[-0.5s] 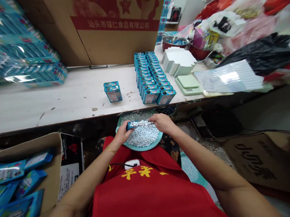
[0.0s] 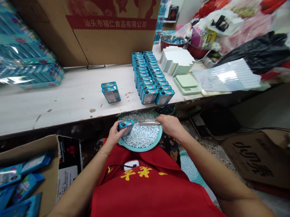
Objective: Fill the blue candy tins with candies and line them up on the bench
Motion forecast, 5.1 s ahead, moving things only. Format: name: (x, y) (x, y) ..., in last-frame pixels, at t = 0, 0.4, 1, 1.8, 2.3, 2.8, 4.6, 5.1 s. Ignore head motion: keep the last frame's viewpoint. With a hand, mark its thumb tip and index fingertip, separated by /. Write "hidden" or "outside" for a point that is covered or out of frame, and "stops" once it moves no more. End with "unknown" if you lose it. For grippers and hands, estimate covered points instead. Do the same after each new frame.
metal scoop: (149, 123) (146, 130) (141, 124) (153, 130) (143, 129) (139, 125) hidden hidden
blue candy tin: (126, 127) (132, 130) (126, 127) (125, 131) (123, 130) (128, 127) (112, 101) (112, 101)
blue candy tin: hidden hidden hidden hidden hidden hidden (24, 171) (33, 167)
left hand: (127, 129)/(124, 122) (130, 126)/(128, 124) (127, 132)/(125, 124) (123, 128)/(121, 124) (123, 129)/(121, 124) (130, 131)/(128, 124) (33, 165)/(18, 164) (41, 166)/(38, 160)
right hand: (161, 124)/(156, 124) (149, 132)/(144, 130) (151, 123)/(147, 123) (162, 130)/(158, 131) (149, 129)/(146, 128) (150, 123)/(144, 124) unknown

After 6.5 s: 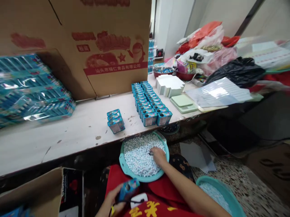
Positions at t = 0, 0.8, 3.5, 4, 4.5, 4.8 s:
metal scoop: (151, 153) (147, 144) hidden (151, 154) (147, 146) (144, 147)
blue candy tin: hidden (130, 154) (127, 156) (135, 154) (132, 151) (135, 151)
right hand: (155, 152)/(151, 152) (156, 144)/(152, 144) unknown

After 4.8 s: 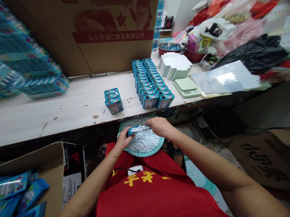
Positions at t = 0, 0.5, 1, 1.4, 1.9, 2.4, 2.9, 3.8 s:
metal scoop: (142, 128) (155, 130) (145, 135) (144, 128) (139, 131) (140, 130) (147, 133) (141, 117)
blue candy tin: (133, 131) (130, 134) (130, 132) (128, 132) (131, 134) (132, 133) (133, 134) (111, 111)
left hand: (134, 135)/(133, 128) (129, 138)/(128, 131) (129, 133)/(127, 127) (129, 136)/(127, 129) (132, 138)/(131, 129) (132, 137)/(132, 129) (127, 139)/(132, 131) (116, 114)/(98, 101)
right hand: (152, 125)/(146, 126) (166, 130)/(162, 131) (148, 133)/(146, 133) (154, 128)/(150, 128) (148, 129)/(146, 131) (147, 128)/(146, 131) (161, 133)/(155, 132) (153, 119)/(147, 118)

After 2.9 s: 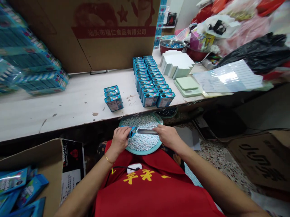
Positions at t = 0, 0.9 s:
metal scoop: (147, 131) (141, 115)
blue candy tin: (132, 132) (111, 108)
left hand: (126, 136)/(132, 129) (116, 112)/(98, 98)
right hand: (161, 131)/(155, 131) (153, 117)/(148, 116)

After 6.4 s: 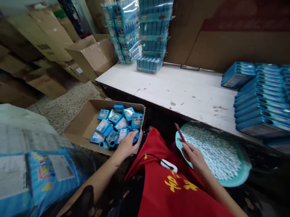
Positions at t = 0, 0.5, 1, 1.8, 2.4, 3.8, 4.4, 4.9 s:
metal scoop: (180, 134) (199, 141) (215, 146) (226, 162) (218, 144) (242, 170) (219, 143) (228, 143)
blue candy tin: (135, 137) (153, 134) (201, 145) (187, 135) (194, 132) (196, 134) (199, 135) (207, 141)
left hand: (137, 143)/(136, 132) (146, 128)/(151, 129) (198, 149)/(193, 135) (192, 137)/(188, 131) (197, 137)/(194, 128) (200, 143)/(197, 125) (201, 144)/(198, 125) (205, 150)/(211, 133)
right hand: (182, 144)/(179, 140) (201, 153)/(195, 152) (206, 154)/(201, 147) (235, 170)/(229, 165) (227, 155)/(223, 148) (257, 181)/(250, 174) (227, 155)/(224, 148) (238, 148)/(233, 147)

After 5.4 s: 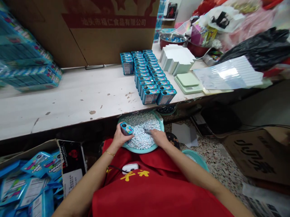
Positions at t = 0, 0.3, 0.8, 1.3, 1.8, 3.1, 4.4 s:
metal scoop: (148, 131) (146, 131) (138, 126) (135, 125) (144, 130) (138, 126) (144, 137)
blue candy tin: (126, 129) (130, 131) (130, 129) (130, 130) (130, 132) (130, 131) (112, 100)
right hand: (153, 135)/(151, 132) (145, 132)/(144, 128) (147, 129)/(143, 125) (143, 125)/(142, 125) (147, 134)/(146, 131) (145, 127)/(145, 126) (151, 141)/(150, 138)

